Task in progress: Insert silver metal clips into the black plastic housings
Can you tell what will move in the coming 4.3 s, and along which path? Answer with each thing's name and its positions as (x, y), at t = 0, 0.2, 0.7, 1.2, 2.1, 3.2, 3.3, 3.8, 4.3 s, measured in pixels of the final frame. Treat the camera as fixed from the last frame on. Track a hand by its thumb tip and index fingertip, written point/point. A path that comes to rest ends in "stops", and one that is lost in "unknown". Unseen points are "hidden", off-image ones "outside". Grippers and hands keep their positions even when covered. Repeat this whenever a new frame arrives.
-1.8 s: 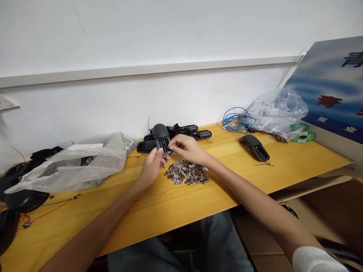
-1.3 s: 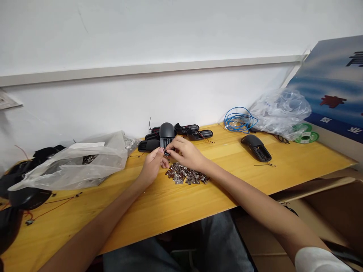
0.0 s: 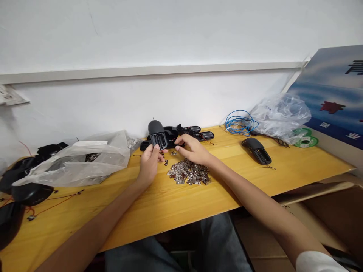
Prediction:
black plastic housing: (158, 134) (154, 134) (155, 135) (156, 136) (163, 136) (169, 137) stops
left hand: (161, 144)/(162, 147) (158, 143)/(160, 147) (158, 143)/(160, 148) (159, 143)/(161, 148) (165, 146)/(167, 150) (170, 151)/(172, 152) stops
right hand: (176, 148)/(176, 145) (169, 163)/(167, 156) (172, 161)/(169, 151) (171, 163)/(177, 162) (177, 149)/(176, 152) (174, 152)/(179, 154) stops

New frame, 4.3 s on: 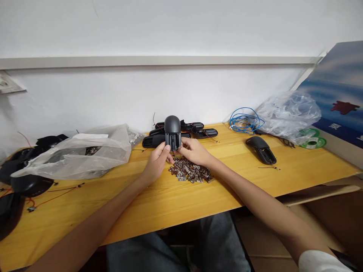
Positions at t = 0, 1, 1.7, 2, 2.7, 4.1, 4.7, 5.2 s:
black plastic housing: (172, 132) (173, 132) (173, 132) (171, 131) (170, 132) (169, 133) (180, 133) (242, 138)
left hand: (172, 145)/(174, 149) (174, 148)/(174, 146) (177, 150)/(175, 147) (176, 149)/(175, 148) (172, 152)/(172, 147) (173, 146)/(172, 146) (175, 154)/(173, 158) (161, 142)/(156, 128)
right hand: (177, 149)/(181, 151) (178, 149)/(180, 152) (176, 151)/(180, 152) (175, 150)/(178, 152) (178, 150)/(182, 152) (177, 148)/(181, 148) (168, 144)/(186, 122) (236, 143)/(242, 129)

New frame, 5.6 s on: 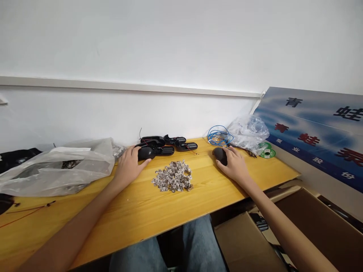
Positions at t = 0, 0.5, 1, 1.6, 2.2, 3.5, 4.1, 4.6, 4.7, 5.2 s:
black plastic housing: (145, 153) (142, 155) (140, 152) (142, 154) (151, 156) (153, 149) (152, 150) (156, 151) (157, 152) (156, 149)
silver metal clip: hidden hidden hidden (185, 162) (186, 157) (162, 165) hidden hidden hidden hidden
left hand: (149, 158)/(141, 148) (148, 158)/(139, 150) (144, 151)/(141, 149) (135, 148)/(146, 150) (152, 157)/(149, 149) (163, 167)/(149, 144) (161, 166)/(152, 150) (162, 169)/(156, 152) (162, 169)/(157, 153) (162, 165)/(157, 152)
right hand: (219, 160)/(223, 149) (180, 152)/(178, 155) (184, 158)/(181, 159) (186, 161)/(183, 163) (184, 155)/(186, 156) (159, 166)/(164, 164) (162, 162)/(166, 157) (166, 167)/(167, 166) stops

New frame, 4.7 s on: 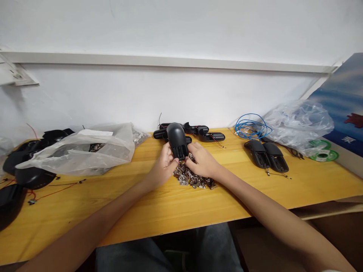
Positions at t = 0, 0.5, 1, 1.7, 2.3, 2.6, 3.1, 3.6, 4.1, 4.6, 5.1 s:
black plastic housing: (178, 141) (177, 137) (179, 135) (177, 180) (178, 184) (180, 186) (172, 162) (177, 153) (187, 143) (180, 143) (181, 144)
left hand: (182, 160)/(177, 141) (183, 156)/(177, 140) (164, 138)/(165, 132) (179, 152)/(177, 156) (182, 154)/(178, 160) (182, 156)/(178, 161) (165, 141)/(167, 140) (162, 140)/(165, 142) (180, 153)/(178, 144) (179, 152)/(174, 142) (182, 157)/(176, 143)
right hand: (186, 158)/(188, 157) (184, 157)/(187, 156) (191, 152)/(189, 154) (184, 158)/(186, 164) (182, 160)/(189, 166) (180, 161)/(189, 165) (181, 165)/(177, 149) (181, 172)/(182, 146) (201, 135)/(195, 129) (189, 135)/(186, 129) (186, 140)/(181, 136)

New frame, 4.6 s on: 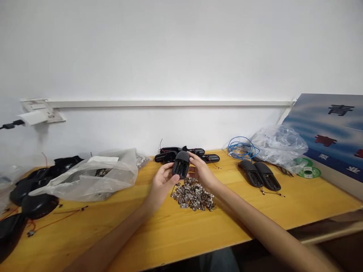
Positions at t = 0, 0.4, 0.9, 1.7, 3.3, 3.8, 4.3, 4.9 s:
black plastic housing: (250, 173) (250, 173) (250, 173) hidden (292, 183) hidden hidden hidden
black plastic housing: (267, 175) (267, 175) (267, 175) hidden (309, 194) hidden hidden hidden
black plastic housing: (181, 165) (182, 166) (195, 164) (249, 164) (276, 177) hidden hidden hidden
left hand: (180, 173)/(175, 164) (183, 179)/(177, 166) (186, 194)/(188, 172) (190, 196)/(194, 186) (181, 177)/(181, 174) (182, 178)/(182, 173) (183, 178)/(183, 173) (173, 172)/(170, 164)
right hand: (188, 157)/(185, 152) (186, 162)/(182, 158) (194, 157)/(195, 164) (250, 169)/(257, 162) (294, 196)/(301, 187) unknown

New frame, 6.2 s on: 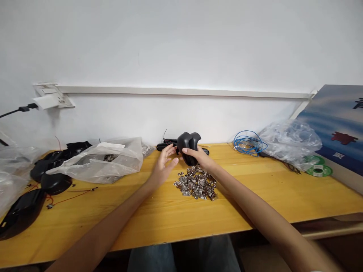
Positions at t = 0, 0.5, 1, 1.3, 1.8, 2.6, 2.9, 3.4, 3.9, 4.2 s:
black plastic housing: (187, 147) (175, 153) (170, 154) (167, 154) (163, 151) (167, 153) (170, 152) (172, 156) (174, 152) (174, 152)
black plastic housing: (195, 144) (196, 156) (202, 155) (199, 145) (201, 145) (208, 146) stops
left hand: (177, 158)/(174, 145) (184, 161)/(175, 149) (174, 153)/(170, 148) (162, 148)/(166, 146) (168, 151)/(161, 141) (168, 148)/(162, 141) (171, 149)/(168, 149) (168, 152)/(166, 147) (172, 153)/(172, 149) (174, 153)/(170, 149)
right hand: (181, 150)/(180, 148) (182, 148)/(170, 150) (186, 149)/(178, 149) (188, 156)/(189, 147) (202, 149)/(200, 149) (209, 163)/(208, 160) (204, 165)/(202, 162) (198, 167)/(197, 165) (198, 169)/(197, 168) (197, 161)/(197, 159)

